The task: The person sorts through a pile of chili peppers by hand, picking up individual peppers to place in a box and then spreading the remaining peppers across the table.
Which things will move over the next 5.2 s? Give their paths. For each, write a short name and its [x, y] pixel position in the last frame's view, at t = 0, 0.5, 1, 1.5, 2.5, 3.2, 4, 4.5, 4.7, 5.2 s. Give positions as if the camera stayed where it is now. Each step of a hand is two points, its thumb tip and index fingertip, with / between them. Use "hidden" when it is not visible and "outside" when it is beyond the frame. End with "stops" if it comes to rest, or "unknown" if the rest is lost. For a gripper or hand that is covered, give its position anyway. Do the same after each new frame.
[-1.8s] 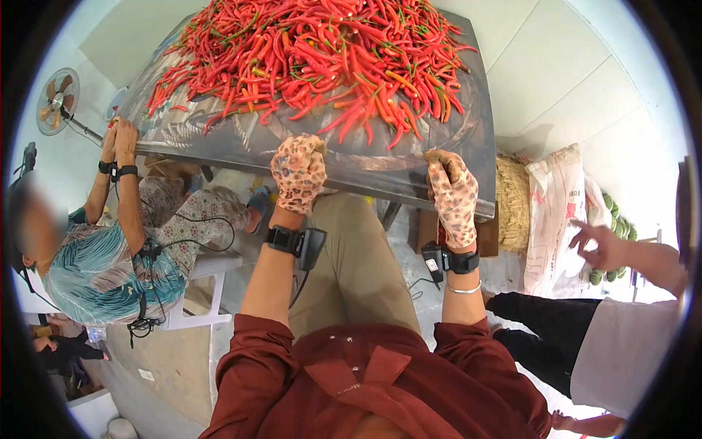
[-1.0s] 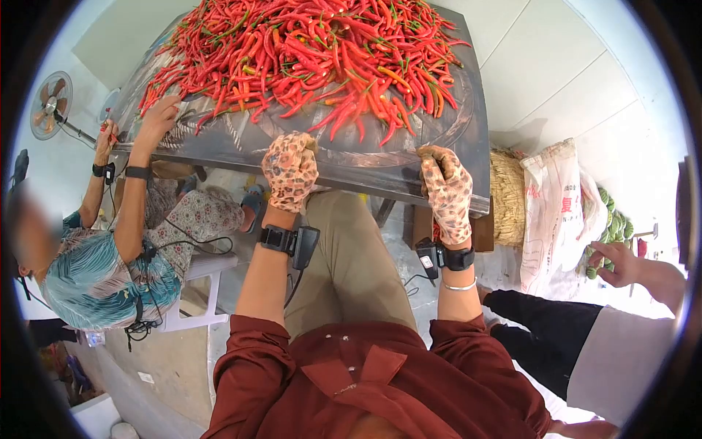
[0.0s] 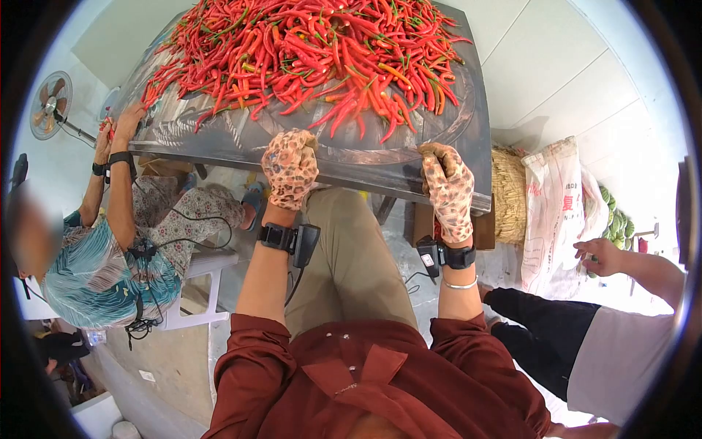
handful of red chili peppers: hidden hidden hidden hidden hidden [428, 107] [438, 118] [478, 138] [450, 112] [381, 95]
left hand: [307, 152]/[309, 140] [308, 148]/[310, 139] [309, 148]/[310, 136] [308, 148]/[310, 130] [343, 121]/[337, 95] [339, 118]/[334, 96] [336, 119]/[337, 102] [338, 117]/[336, 99] [345, 120]/[334, 96] [339, 112]/[328, 94]
right hand: [426, 158]/[422, 154] [426, 157]/[421, 153] [426, 157]/[421, 153] [426, 157]/[420, 152] [387, 118]/[406, 90] [440, 93]/[430, 87] [466, 96]/[437, 91] [477, 113]/[463, 109] [444, 104]/[440, 102] [376, 105]/[384, 93]

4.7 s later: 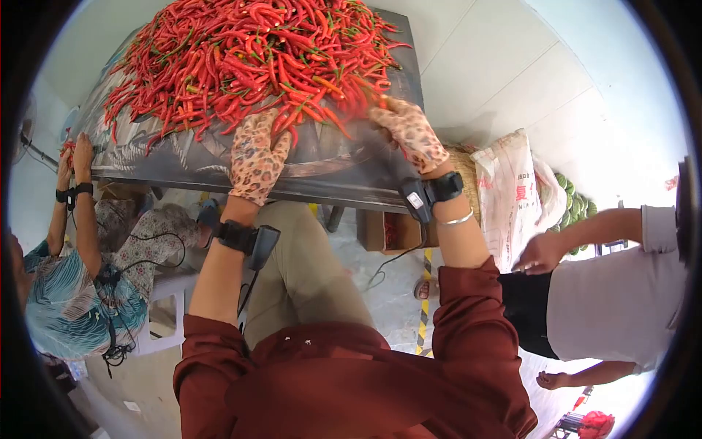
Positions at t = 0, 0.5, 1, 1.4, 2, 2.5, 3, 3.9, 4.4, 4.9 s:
handful of red chili peppers: [382, 119] [316, 107] [352, 100] [314, 133] [309, 135] [304, 113] [353, 111] [342, 133] stops
left hand: [281, 135]/[270, 112] [276, 128]/[265, 111] [267, 114]/[255, 100] [289, 147]/[295, 126] [267, 129]/[269, 115] [271, 129]/[278, 108] [285, 95]/[279, 86] [329, 77]/[337, 104] [343, 103]/[342, 101] [306, 120]/[304, 105]
right hand: [375, 111]/[372, 109] [311, 118]/[319, 105] [342, 95]/[350, 90] [309, 141]/[317, 121] [323, 150]/[317, 129] [317, 122]/[315, 108] [329, 94]/[330, 95] [331, 109]/[330, 110] [333, 118]/[335, 110] [341, 111]/[334, 106]

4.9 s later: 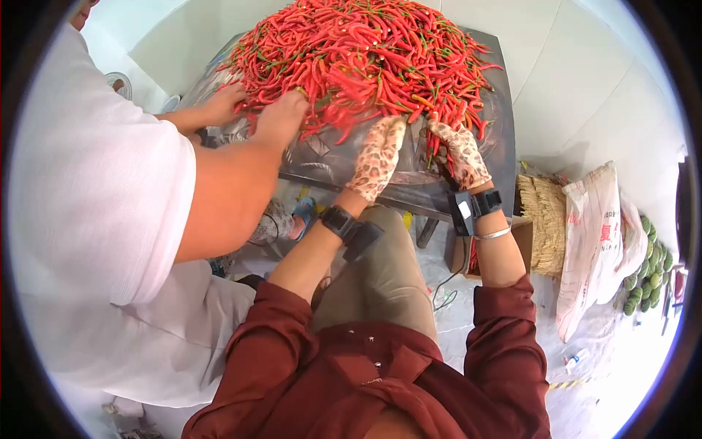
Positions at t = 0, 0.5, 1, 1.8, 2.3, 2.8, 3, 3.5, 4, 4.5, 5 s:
pile of red chili peppers: [356, 60] [356, 60] [356, 60] [356, 60] [356, 60] [352, 64] [353, 70] [349, 72] [348, 75] [346, 75] [348, 82]
handful of red chili peppers: [438, 147] [438, 150] [473, 224] [480, 250] stops
left hand: [402, 132]/[401, 119] [375, 137]/[380, 118] [366, 97]/[369, 98] [380, 139]/[383, 127] [398, 143]/[398, 127] [412, 115]/[393, 76] [413, 133]/[398, 93] [403, 147]/[407, 118] [370, 143]/[380, 128] [358, 132]/[367, 123] [352, 133]/[359, 122]
right hand: [434, 128]/[428, 122] [441, 126]/[433, 121] [471, 220]/[462, 214] [491, 248]/[494, 244] [537, 225]/[540, 211] [408, 101]/[417, 66] [410, 117]/[415, 84] [426, 134]/[422, 108] [384, 104]/[385, 89] [381, 97]/[386, 87] [435, 110]/[432, 103]

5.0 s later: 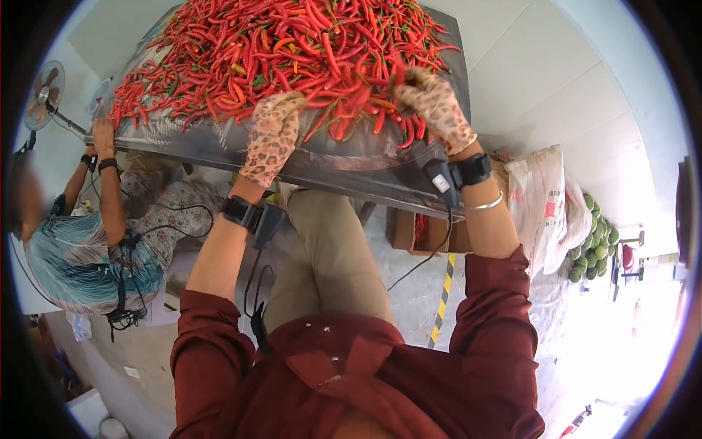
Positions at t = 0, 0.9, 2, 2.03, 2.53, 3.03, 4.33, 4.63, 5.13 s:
pile of red chili peppers: [291, 55] [294, 48] [300, 52] [300, 52] [300, 52] [300, 52] [297, 56] [289, 46] [280, 45]
single red chili pepper: hidden hidden [405, 145] [416, 143] [443, 141] [446, 143] hidden hidden hidden
left hand: [296, 114]/[305, 102] [280, 104]/[281, 94] [386, 140]/[389, 135] [385, 138]/[389, 135] [383, 138]/[385, 133] [369, 138]/[369, 128] [328, 133]/[329, 123] [307, 134]/[297, 108] [309, 147]/[285, 90]
right hand: [394, 91]/[390, 83] [383, 99]/[381, 95] [415, 164]/[409, 149] [418, 163]/[411, 150] [438, 155]/[418, 148] [439, 169]/[428, 165] [379, 183]/[373, 142] [318, 142]/[305, 90] [322, 132]/[306, 96]

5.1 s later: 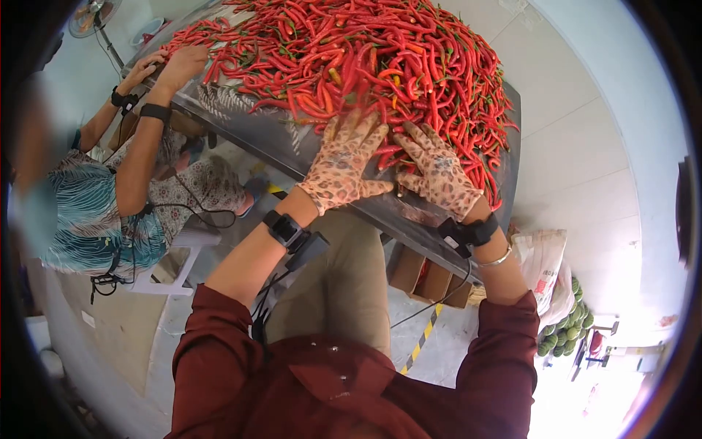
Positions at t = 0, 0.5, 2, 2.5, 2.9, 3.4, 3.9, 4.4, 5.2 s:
pile of red chili peppers: [367, 64] [362, 49] [372, 67] [376, 75] [381, 73] [384, 62] [394, 73] [391, 74] [385, 74]
left hand: [385, 185]/[383, 122] [378, 169]/[347, 100] [382, 172]/[360, 107] [381, 171]/[361, 110] [382, 169]/[361, 111] [383, 173]/[372, 116] [402, 191]/[408, 129] stops
right hand: [402, 176]/[399, 136] [343, 92]/[336, 67] [401, 130]/[393, 105] [434, 159]/[432, 124] [403, 218]/[399, 188] [412, 210]/[412, 171] [489, 215]/[494, 189] [493, 196]/[495, 169] [476, 174]/[476, 146]

